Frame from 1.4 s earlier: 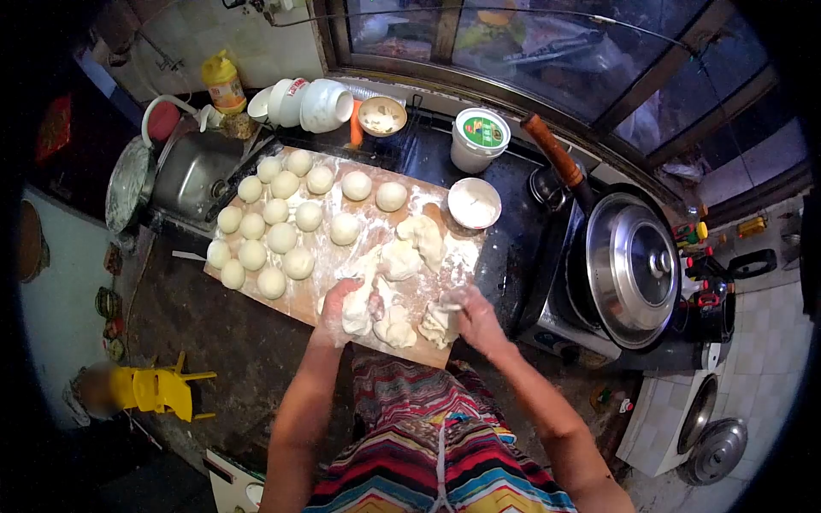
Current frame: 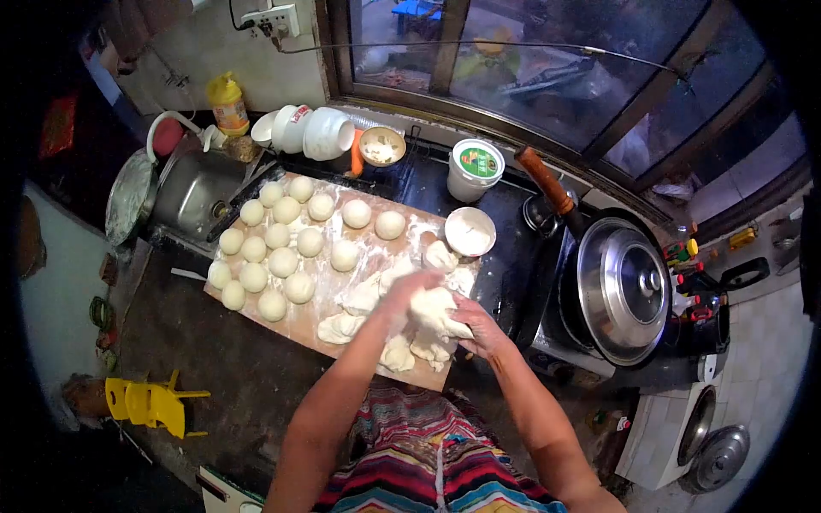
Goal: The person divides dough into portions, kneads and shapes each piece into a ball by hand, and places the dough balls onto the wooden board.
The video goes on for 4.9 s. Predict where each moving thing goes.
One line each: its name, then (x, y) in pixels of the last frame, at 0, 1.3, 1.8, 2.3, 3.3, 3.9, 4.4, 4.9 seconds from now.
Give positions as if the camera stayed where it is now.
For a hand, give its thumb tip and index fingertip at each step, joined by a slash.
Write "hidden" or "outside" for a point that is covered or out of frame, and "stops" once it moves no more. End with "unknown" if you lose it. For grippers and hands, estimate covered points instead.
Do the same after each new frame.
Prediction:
folded dough piece: (339, 328) (294, 338) (318, 357) (320, 354) (325, 349) (321, 368) (322, 363) (336, 335)
ragged dough piece: (432, 351) (432, 351) (414, 321) (400, 316) (416, 313) stops
floury dough piece: (396, 273) (396, 273) (396, 273) (396, 273) (396, 273) (344, 304) (377, 293) (390, 291)
plump dough piece: (434, 308) (389, 272) stops
left hand: (428, 273)/(441, 273) (285, 317)/(311, 317) (301, 328)/(325, 330) (399, 315)/(389, 316) (304, 326)/(321, 310) (280, 354)/(309, 345) (290, 344)/(317, 335) (305, 326)/(323, 315)
right hand: (450, 313)/(438, 294) (460, 325)/(455, 309) (428, 320)/(427, 297) (407, 285)/(400, 282) (428, 338)/(432, 323) (373, 310)/(358, 296) (400, 282)/(375, 270) (388, 283)/(385, 258)

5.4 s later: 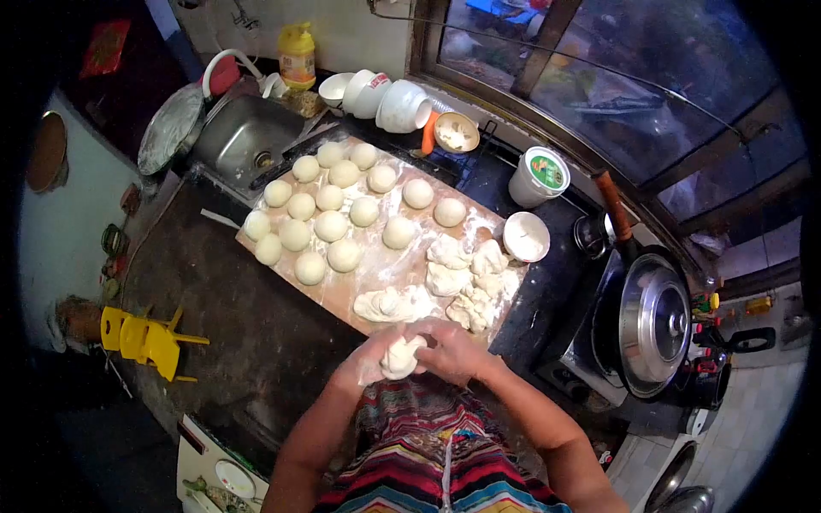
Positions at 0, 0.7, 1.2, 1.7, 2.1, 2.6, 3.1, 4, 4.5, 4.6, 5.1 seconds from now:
folded dough piece: (400, 357) (400, 300) (400, 267) stops
soft dough lump: (429, 341) (429, 341) (424, 339) (412, 319) (428, 316) (435, 340) (385, 315) (420, 314) (423, 321) stops
floury dough piece: (448, 278) (448, 278) (448, 278) (448, 278) (448, 278) (448, 278) (448, 278) (448, 278) (447, 275) (434, 286) (413, 296)
left hand: (398, 324)/(423, 328) (385, 262)/(379, 242) (408, 318)/(398, 304) (378, 299)/(363, 282) (445, 323)/(431, 298) (445, 334)/(446, 322) (389, 314)/(386, 304) (413, 331)/(414, 312) (455, 283)/(441, 270) (440, 276)/(448, 264) (411, 271)/(432, 272)
right hand: (416, 353)/(410, 334) (451, 263)/(449, 238) (430, 330)/(427, 309) (414, 328)/(413, 309) (453, 305)/(434, 304) (450, 334)/(447, 327) (550, 311)/(550, 305) (486, 318)/(488, 300) (490, 329)/(499, 309) (495, 320)/(503, 305) (496, 328)/(491, 316)

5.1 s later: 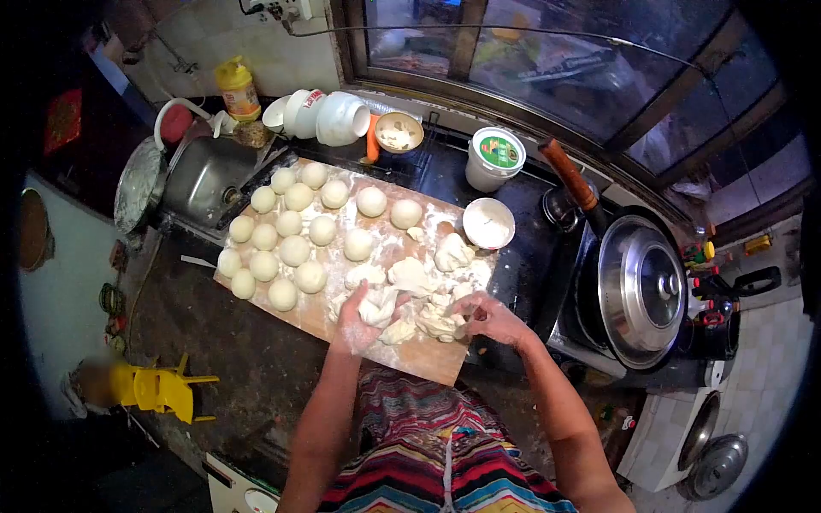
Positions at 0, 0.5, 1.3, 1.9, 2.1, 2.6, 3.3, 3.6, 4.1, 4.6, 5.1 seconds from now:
soft dough lump: (399, 330) (399, 330) (399, 330) (399, 330) hidden hidden hidden (387, 316) (378, 321) stops
floury dough piece: (377, 307) (370, 324) (358, 301) (386, 262) (394, 251) stops
left hand: (367, 284)/(390, 280) (352, 305)/(369, 291) (334, 275)/(357, 272) (406, 262)/(397, 239) (460, 266)/(455, 241) (445, 309)/(452, 268) (413, 335)/(417, 308) (395, 343)/(393, 321) (444, 302)/(434, 295) (440, 318)/(427, 291) (441, 329)/(430, 300)
right hand: (465, 324)/(459, 313) (408, 289)/(400, 264) (395, 265)/(404, 255) (448, 321)/(447, 307) (453, 318)/(451, 305) (457, 335)/(454, 298) (456, 345)/(459, 304) (435, 338)/(436, 308) (441, 322)/(436, 305) (450, 308)/(454, 286) (437, 309)/(441, 297)

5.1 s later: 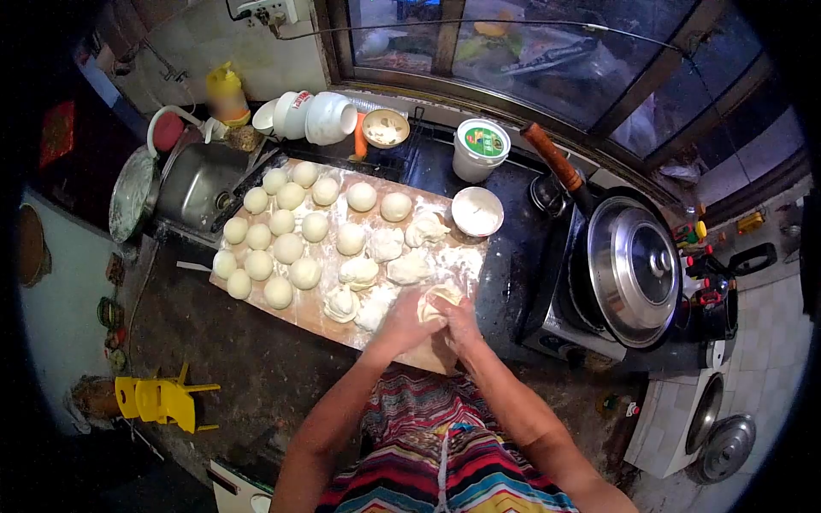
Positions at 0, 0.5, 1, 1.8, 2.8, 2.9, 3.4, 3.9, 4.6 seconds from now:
ragged dough piece: (439, 303) (451, 297) (465, 300) (428, 309) (404, 318) (381, 318) hidden hidden (445, 303)
ragged dough piece: hidden (420, 323) (411, 293) hidden hidden (413, 299) (434, 282) (449, 268) (452, 262)
left hand: (435, 316)/(423, 287) (424, 315)/(426, 306) (413, 306)/(404, 282) (434, 306)/(422, 297) (372, 305)/(377, 286) (357, 294)/(362, 277) (371, 288)/(383, 268) (419, 310)/(417, 293) (447, 314)/(441, 292)
right hand: (430, 297)/(434, 285) (438, 300)/(450, 282) (465, 290)/(461, 280) (429, 303)/(413, 293) (408, 271)/(394, 264) (388, 306)/(379, 288) (406, 290)/(411, 280) (444, 276)/(451, 251) (451, 285)/(459, 259)

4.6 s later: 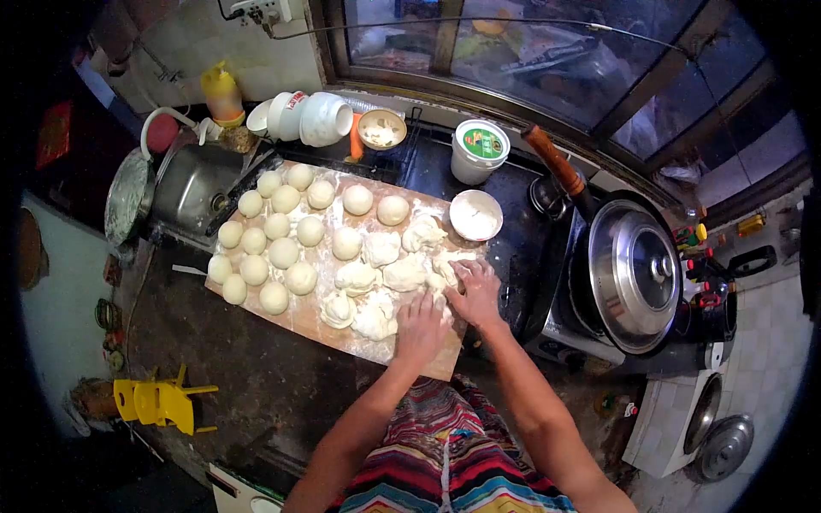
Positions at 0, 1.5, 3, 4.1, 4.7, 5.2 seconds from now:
soft dough lump: (375, 318) (388, 342) (399, 320) (403, 321) (402, 329) (406, 331)
left hand: (445, 321)/(439, 298) (388, 343)/(383, 324) (402, 284)/(395, 290) (404, 286)/(398, 292) (383, 291)/(385, 283) (401, 331)/(394, 315)
right hand: (450, 291)/(458, 264) (392, 349)/(397, 325) (406, 336)/(415, 320) (407, 345)/(418, 330) (411, 338)/(421, 318) (410, 345)/(420, 327)

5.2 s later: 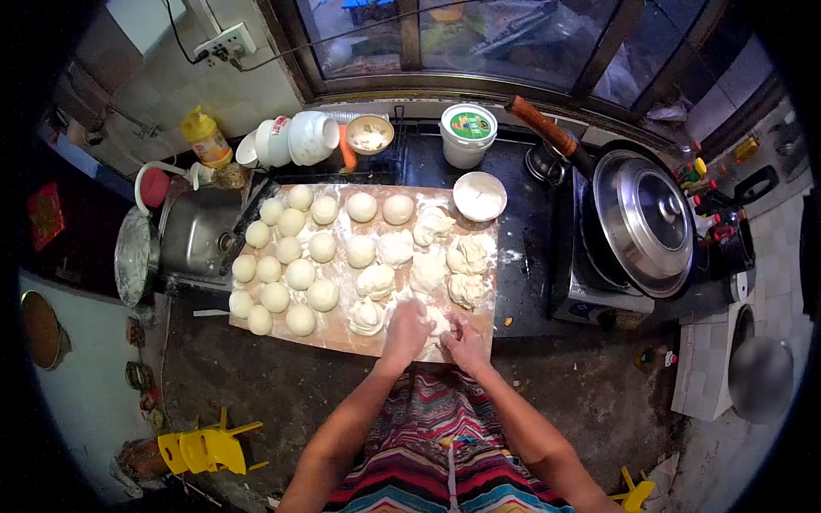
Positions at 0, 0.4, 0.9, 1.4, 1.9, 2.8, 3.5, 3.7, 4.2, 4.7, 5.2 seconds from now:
soft dough lump: (436, 323) (436, 324) (434, 317) (435, 320) (440, 322) (440, 338) (434, 321) (435, 350) (435, 350) (440, 343) (440, 339)
left hand: (431, 324)/(422, 311) (420, 320)/(418, 308) (425, 283)/(420, 290) (428, 287)/(422, 290) (433, 289)/(425, 297) (427, 313)/(420, 318) (426, 292)/(420, 298) (423, 320)/(420, 325) (423, 325)/(419, 330) (430, 315)/(425, 320) (430, 319)/(426, 322)
right hand: (443, 337)/(449, 317) (447, 325)/(450, 307) (445, 335)/(451, 318) (438, 339)/(447, 322) (441, 337)/(454, 319) (441, 347)/(446, 325) (433, 335)/(444, 319) (438, 352)/(439, 328) (442, 354)/(438, 331) (438, 351)/(445, 324) (441, 346)/(446, 320)

